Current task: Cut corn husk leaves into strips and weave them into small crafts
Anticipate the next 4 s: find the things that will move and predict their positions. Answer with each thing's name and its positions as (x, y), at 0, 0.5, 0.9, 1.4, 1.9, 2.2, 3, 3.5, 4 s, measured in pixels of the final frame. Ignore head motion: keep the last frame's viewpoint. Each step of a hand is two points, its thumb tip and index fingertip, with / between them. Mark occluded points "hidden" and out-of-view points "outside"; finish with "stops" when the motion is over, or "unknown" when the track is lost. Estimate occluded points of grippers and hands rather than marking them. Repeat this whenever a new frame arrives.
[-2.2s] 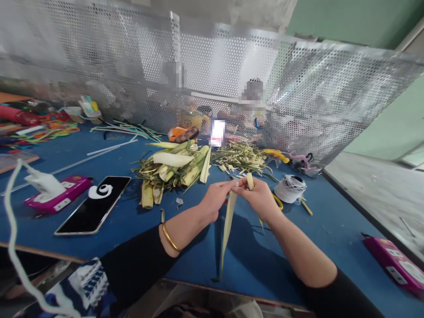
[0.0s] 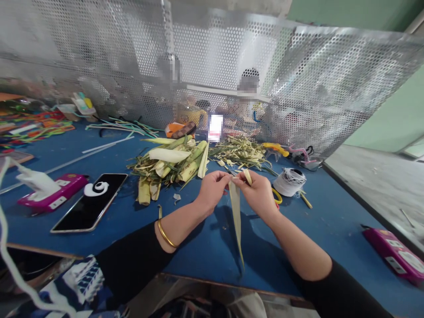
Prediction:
pale green corn husk strips: (237, 216) (234, 219) (239, 213) (231, 210) (214, 185) (236, 205) (236, 209) (221, 205) (231, 209)
left hand: (232, 176)/(232, 181) (229, 176)/(230, 179) (227, 174)/(228, 178) (223, 174)/(227, 180) (211, 163)/(211, 166) (230, 172)/(230, 178) (237, 177)/(240, 179) (230, 171)/(229, 176) (242, 176)/(242, 182)
right hand: (235, 179)/(237, 185) (234, 180)/(234, 185) (233, 184)/(235, 189) (236, 205)/(225, 208) unknown

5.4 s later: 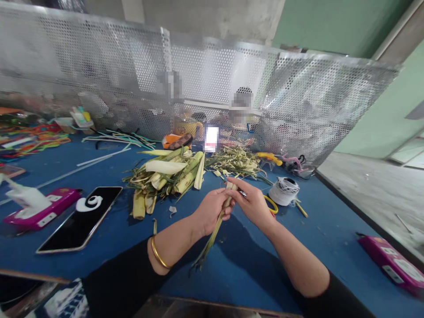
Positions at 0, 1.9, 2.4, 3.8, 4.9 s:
pale green corn husk strips: (217, 225) (224, 185) (230, 192) (231, 191) (202, 204)
left hand: (237, 191)/(233, 196) (204, 162)/(204, 156) (232, 193)/(231, 202) (228, 193)/(228, 206) (218, 184)/(222, 191)
right hand: (229, 190)/(225, 179) (236, 185)/(234, 187) (230, 193)/(229, 195) (230, 188)/(233, 192) (263, 191)/(259, 193)

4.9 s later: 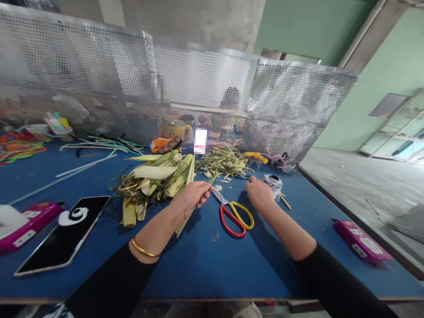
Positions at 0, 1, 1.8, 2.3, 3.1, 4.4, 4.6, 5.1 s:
pale green corn husk strips: (194, 207) (199, 223) (196, 216) (195, 212) (194, 211) (194, 210) (192, 209) (223, 200)
spool of white thread: (273, 185) (273, 185) (258, 184) (272, 190) stops
red and yellow handled scissors: (229, 209) (229, 209) (229, 209) (229, 209) (238, 216) (258, 221) (258, 222) (259, 226)
left hand: (209, 187)/(213, 192) (223, 202)/(221, 208) (210, 193)/(210, 195) (207, 192)/(208, 192) (207, 191)/(208, 192) (211, 189)/(208, 193) (215, 189)/(212, 196) (231, 196)/(232, 207)
right hand: (251, 190)/(248, 192) (214, 224)/(216, 226) (254, 184)/(256, 173) (281, 190)/(263, 179) (247, 229)/(239, 208) (249, 218)/(257, 222) (258, 224)/(263, 224) (233, 194)/(227, 189)

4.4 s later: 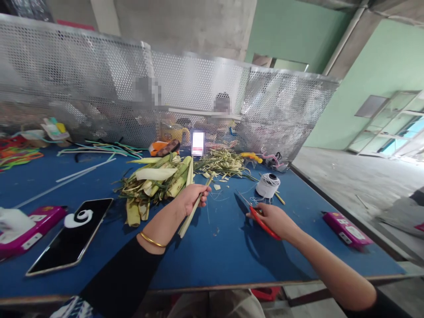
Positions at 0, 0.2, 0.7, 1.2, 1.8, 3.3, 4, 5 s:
pale green corn husk strips: (195, 208) (194, 206) (222, 196) (218, 208) (215, 208) (220, 205) (225, 202) (207, 204)
left hand: (210, 188)/(208, 191) (215, 187)/(211, 193) (229, 192)/(231, 202) (239, 192)/(236, 201) (233, 189)/(234, 196) (233, 206)/(232, 217) (233, 199)/(232, 206) (229, 208)/(228, 214)
right hand: (246, 212)/(254, 216) (255, 218)/(260, 218) (231, 190)/(226, 186) (235, 189)/(231, 188) (231, 192)/(230, 197) (235, 191)/(237, 198) (239, 187)/(238, 192) (236, 196)/(234, 205)

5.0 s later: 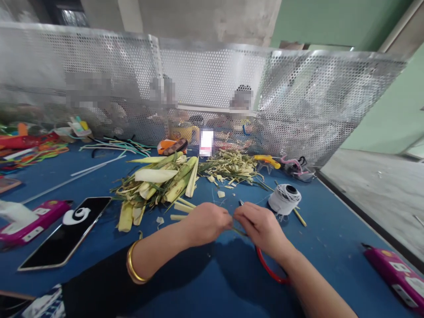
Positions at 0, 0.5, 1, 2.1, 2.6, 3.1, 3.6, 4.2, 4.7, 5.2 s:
pale green corn husk strips: (202, 217) (207, 207) (218, 218) (212, 203) (226, 214) (206, 223) (206, 228) (211, 237) stops
left hand: (229, 226)/(227, 232) (225, 202)/(226, 208) (234, 221)/(233, 229) (225, 200)/(224, 207) (237, 213)/(234, 220) (227, 229)/(228, 236) (227, 206)/(227, 211) (229, 208)/(232, 208) (228, 206)/(230, 207) (230, 209)/(228, 209)
right hand: (237, 214)/(235, 224) (231, 217)/(232, 231) (237, 207)/(240, 218) (231, 216)/(234, 230) (237, 207)/(240, 218) (234, 214)/(236, 225) (230, 214)/(235, 227) (225, 217)/(224, 219) (230, 216)/(233, 223) (232, 209)/(235, 220)

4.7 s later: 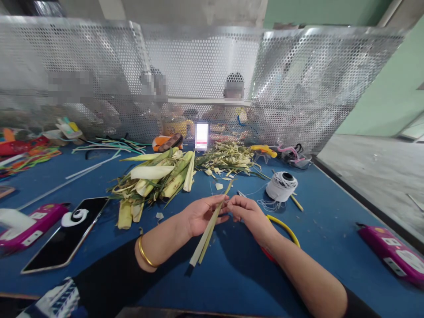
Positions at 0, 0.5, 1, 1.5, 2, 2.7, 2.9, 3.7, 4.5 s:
pale green corn husk strips: (209, 228) (210, 228) (209, 236) (207, 239) (208, 239) (205, 242) stops
left hand: (225, 197)/(227, 198) (228, 200)/(226, 200) (229, 208)/(228, 201) (231, 208)/(229, 210) (227, 206)/(226, 208) (227, 206)/(226, 207) (226, 213)/(227, 213) (228, 220)/(231, 223) (234, 215)/(232, 220)
right hand: (227, 207)/(231, 213) (229, 200)/(233, 210) (230, 199)/(233, 208) (228, 202)/(229, 209) (232, 207)/(228, 205) (232, 217)/(223, 202) (234, 220)/(223, 206) (229, 203)/(225, 201) (239, 197)/(236, 198)

